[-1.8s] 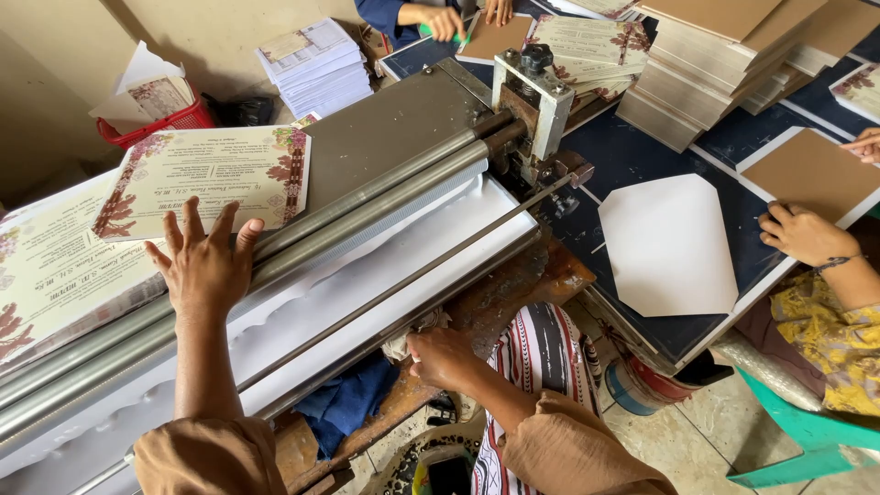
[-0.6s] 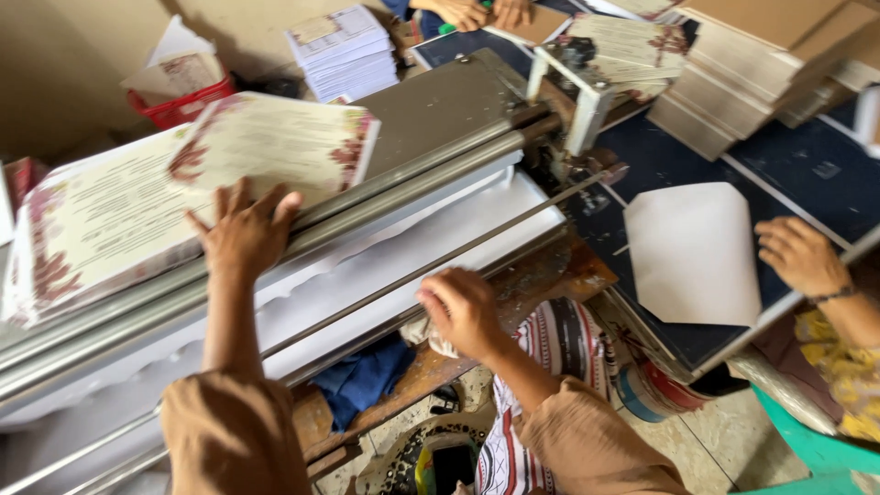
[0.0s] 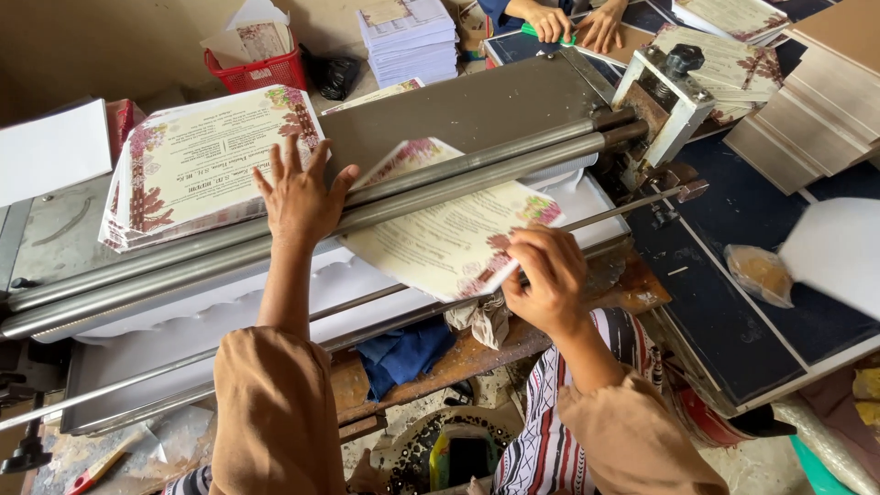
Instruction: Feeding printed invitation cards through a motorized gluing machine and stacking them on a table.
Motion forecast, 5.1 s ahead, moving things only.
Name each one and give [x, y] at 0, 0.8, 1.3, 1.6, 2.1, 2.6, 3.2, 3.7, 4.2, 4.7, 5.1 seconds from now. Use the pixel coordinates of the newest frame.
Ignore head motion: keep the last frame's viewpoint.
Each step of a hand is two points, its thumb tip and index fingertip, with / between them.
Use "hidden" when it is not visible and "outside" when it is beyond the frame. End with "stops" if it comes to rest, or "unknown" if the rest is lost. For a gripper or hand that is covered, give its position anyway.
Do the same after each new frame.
floral invitation card: [447, 227] [807, 277] [826, 295] [826, 295] [826, 295] [826, 295] [826, 295] [826, 295] [826, 295] [826, 295] hidden
floral invitation card: [217, 155] [228, 157] [337, 122] [342, 127] [337, 128] [337, 127] [337, 127] [336, 128] [342, 128] [410, 193] [472, 265]
left hand: [358, 168]/[327, 145] [310, 151]/[295, 156] [400, 162]/[364, 133] [406, 161]/[371, 148] [395, 155]/[361, 148] [384, 156]/[351, 149] [380, 155]/[349, 148] [378, 155]/[348, 149] [376, 162]/[353, 151] [368, 173]/[356, 156] [337, 181]/[295, 148]
right hand: [515, 256]/[509, 256] [826, 363]/[845, 372] [679, 277]/[687, 268] [482, 349]/[498, 332] [485, 340]/[493, 344] [488, 348]/[492, 344] [484, 354]/[488, 346] [479, 355]/[484, 345] [479, 312]/[486, 319] [479, 246]/[471, 243] [577, 313]/[585, 296]

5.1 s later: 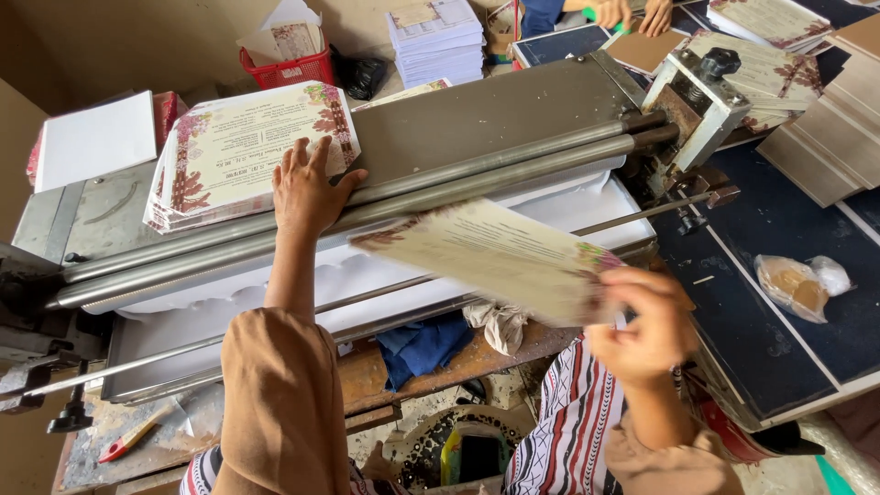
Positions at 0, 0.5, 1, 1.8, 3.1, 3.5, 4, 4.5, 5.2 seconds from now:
floral invitation card: [495, 258] [829, 257] [796, 311] [796, 311] [796, 311] [796, 311] [796, 311] [796, 311] hidden
floral invitation card: [256, 146] [261, 148] [371, 123] [369, 123] [367, 126] [366, 125] [366, 126] [424, 175] [746, 180]
left hand: [366, 173]/[327, 140] [342, 145]/[325, 142] [434, 158]/[419, 141] [431, 148]/[403, 145] [419, 144]/[390, 142] [414, 145]/[384, 141] [407, 154]/[384, 145] [405, 168]/[392, 150] [370, 172]/[314, 140]
right hand: [600, 310]/[609, 294] [840, 363]/[869, 376] [774, 300]/[807, 301] [505, 372]/[507, 347] [509, 374]/[508, 349] [509, 371]/[508, 347] [518, 310]/[517, 308] [489, 240]/[485, 223] [815, 294]/[843, 299]

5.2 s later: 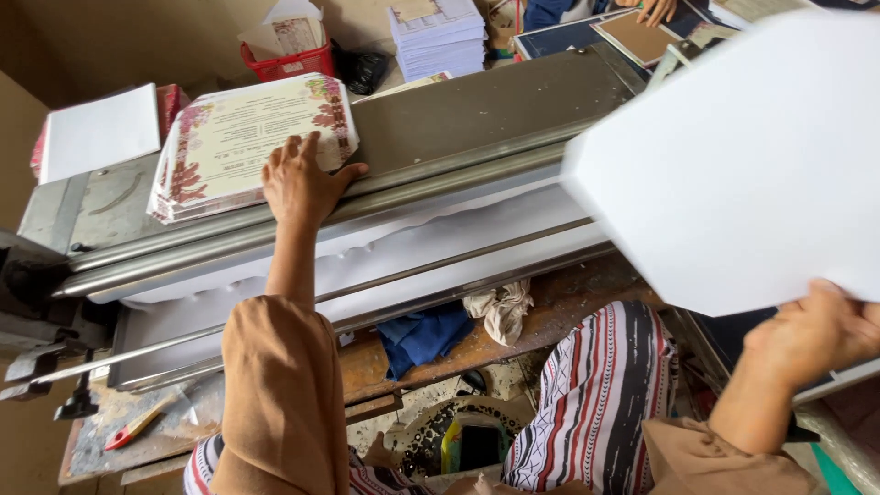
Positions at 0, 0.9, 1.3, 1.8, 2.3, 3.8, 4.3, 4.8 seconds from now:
floral invitation card: [743, 172] [776, 281] [776, 281] [776, 281] [776, 281] [776, 281] [776, 281] hidden
floral invitation card: [253, 140] [404, 110] [394, 107] [354, 103] [339, 105] [340, 107] [339, 107] [386, 111]
left hand: [368, 164]/[313, 132] [417, 157]/[426, 135] [450, 143]/[419, 139] [415, 126]/[382, 124] [401, 128]/[365, 121] [389, 135]/[355, 119] [392, 138]/[358, 119] [424, 149]/[405, 143]
right hand: [809, 285]/[836, 290] [658, 259]/[698, 243] [537, 309]/[553, 275] [531, 319]/[540, 290] [526, 325]/[534, 297] [525, 333]/[532, 305] [527, 325]/[531, 303] [512, 269]/[514, 259]

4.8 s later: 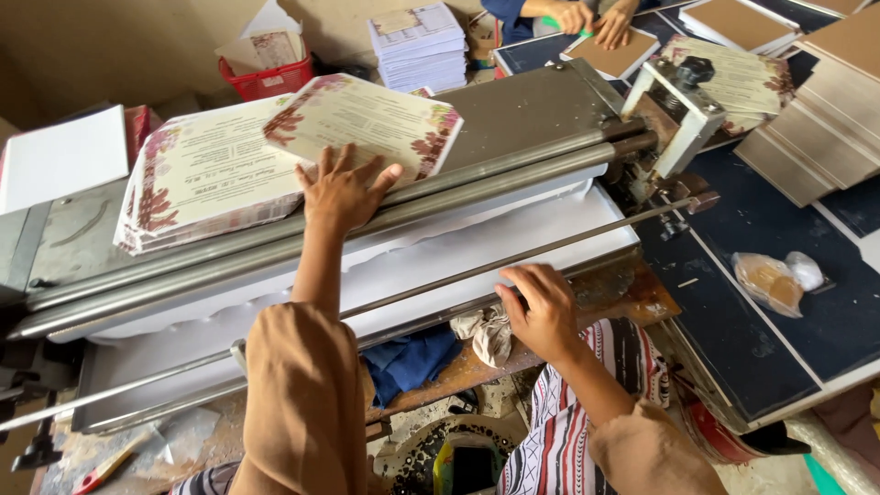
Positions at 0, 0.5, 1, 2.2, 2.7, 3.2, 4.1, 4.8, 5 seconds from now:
floral invitation card: [363, 127] [417, 173] [480, 257] [770, 284] stops
floral invitation card: [217, 168] [217, 168] [217, 168] [312, 145] [318, 167] [321, 132] [262, 150] [276, 132] [320, 129]
left hand: [401, 165]/[383, 159] [387, 171]/[380, 168] [352, 182]/[312, 151] [279, 184]/[285, 179] [309, 194]/[317, 184] [327, 156]/[313, 163] [328, 151]/[309, 156] [317, 140]/[313, 131] [377, 152]/[373, 132]
right hand: [495, 284]/[496, 274] [475, 232]/[468, 225] [600, 284]/[602, 292] [529, 292]/[537, 279] [506, 329]/[523, 303] [497, 324]/[521, 303] [482, 324]/[495, 343] [486, 329]/[494, 335] [495, 313]/[495, 319]

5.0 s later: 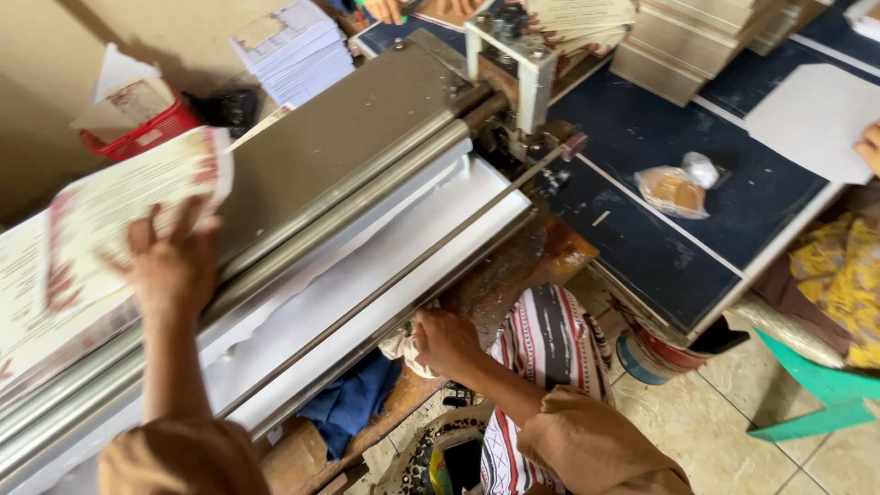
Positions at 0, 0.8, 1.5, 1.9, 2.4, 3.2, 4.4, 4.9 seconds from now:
floral invitation card: [135, 217] [264, 274] [546, 191] [597, 295] [597, 295] [597, 295] [597, 295] hidden
floral invitation card: [27, 296] [27, 296] [42, 288] [49, 283] [54, 284] [46, 286] [160, 205] [273, 267]
left hand: [213, 220]/[205, 196] [242, 221]/[238, 200] [180, 250]/[136, 233] [165, 241]/[148, 247] [161, 251]/[152, 245] [170, 248]/[146, 254] [243, 231]/[242, 222] [193, 231]/[194, 211]
right hand: [417, 331]/[421, 336] [366, 279]/[369, 279] [695, 235]/[725, 235] [724, 236]/[757, 251] [414, 356]/[432, 332] [430, 361]/[427, 372] [376, 321]/[377, 315] [359, 290]/[351, 291]

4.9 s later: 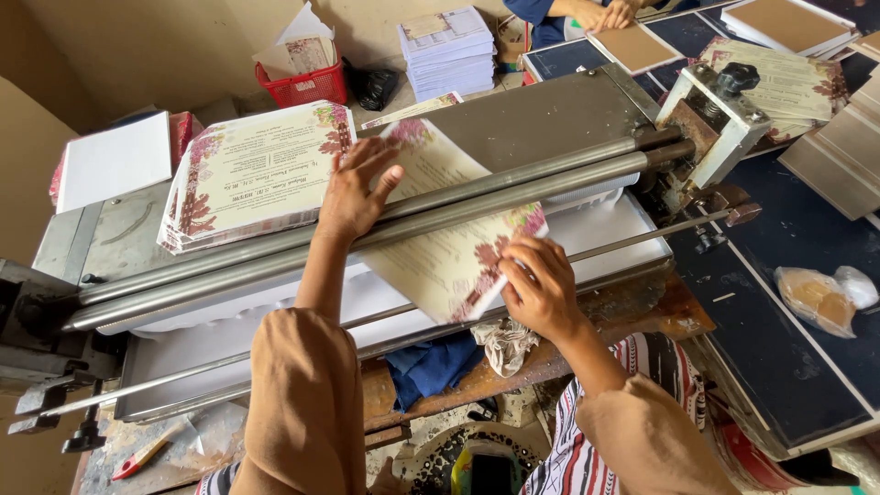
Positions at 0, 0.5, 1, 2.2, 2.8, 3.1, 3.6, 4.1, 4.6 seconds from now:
floral invitation card: [440, 220] [665, 235] [812, 312] [785, 324] [785, 324] [785, 324] [785, 324] [785, 324] hidden
floral invitation card: [259, 168] [259, 168] [277, 168] [379, 150] [394, 150] [388, 151] [386, 152] [419, 147] [469, 258]
left hand: [405, 166]/[399, 151] [364, 187]/[326, 150] [357, 182]/[325, 152] [429, 181]/[417, 155] [447, 170]/[411, 154] [430, 166]/[399, 159] [435, 174]/[407, 176] [443, 187]/[426, 196] [400, 179]/[393, 169]
right hand: [507, 267]/[501, 265] [728, 297]/[759, 300] [857, 388]/[852, 394] [501, 367]/[505, 368] [494, 371]/[495, 365] [486, 375]/[494, 369] [493, 336]/[499, 341] [509, 258]/[517, 243] [550, 285]/[548, 286]

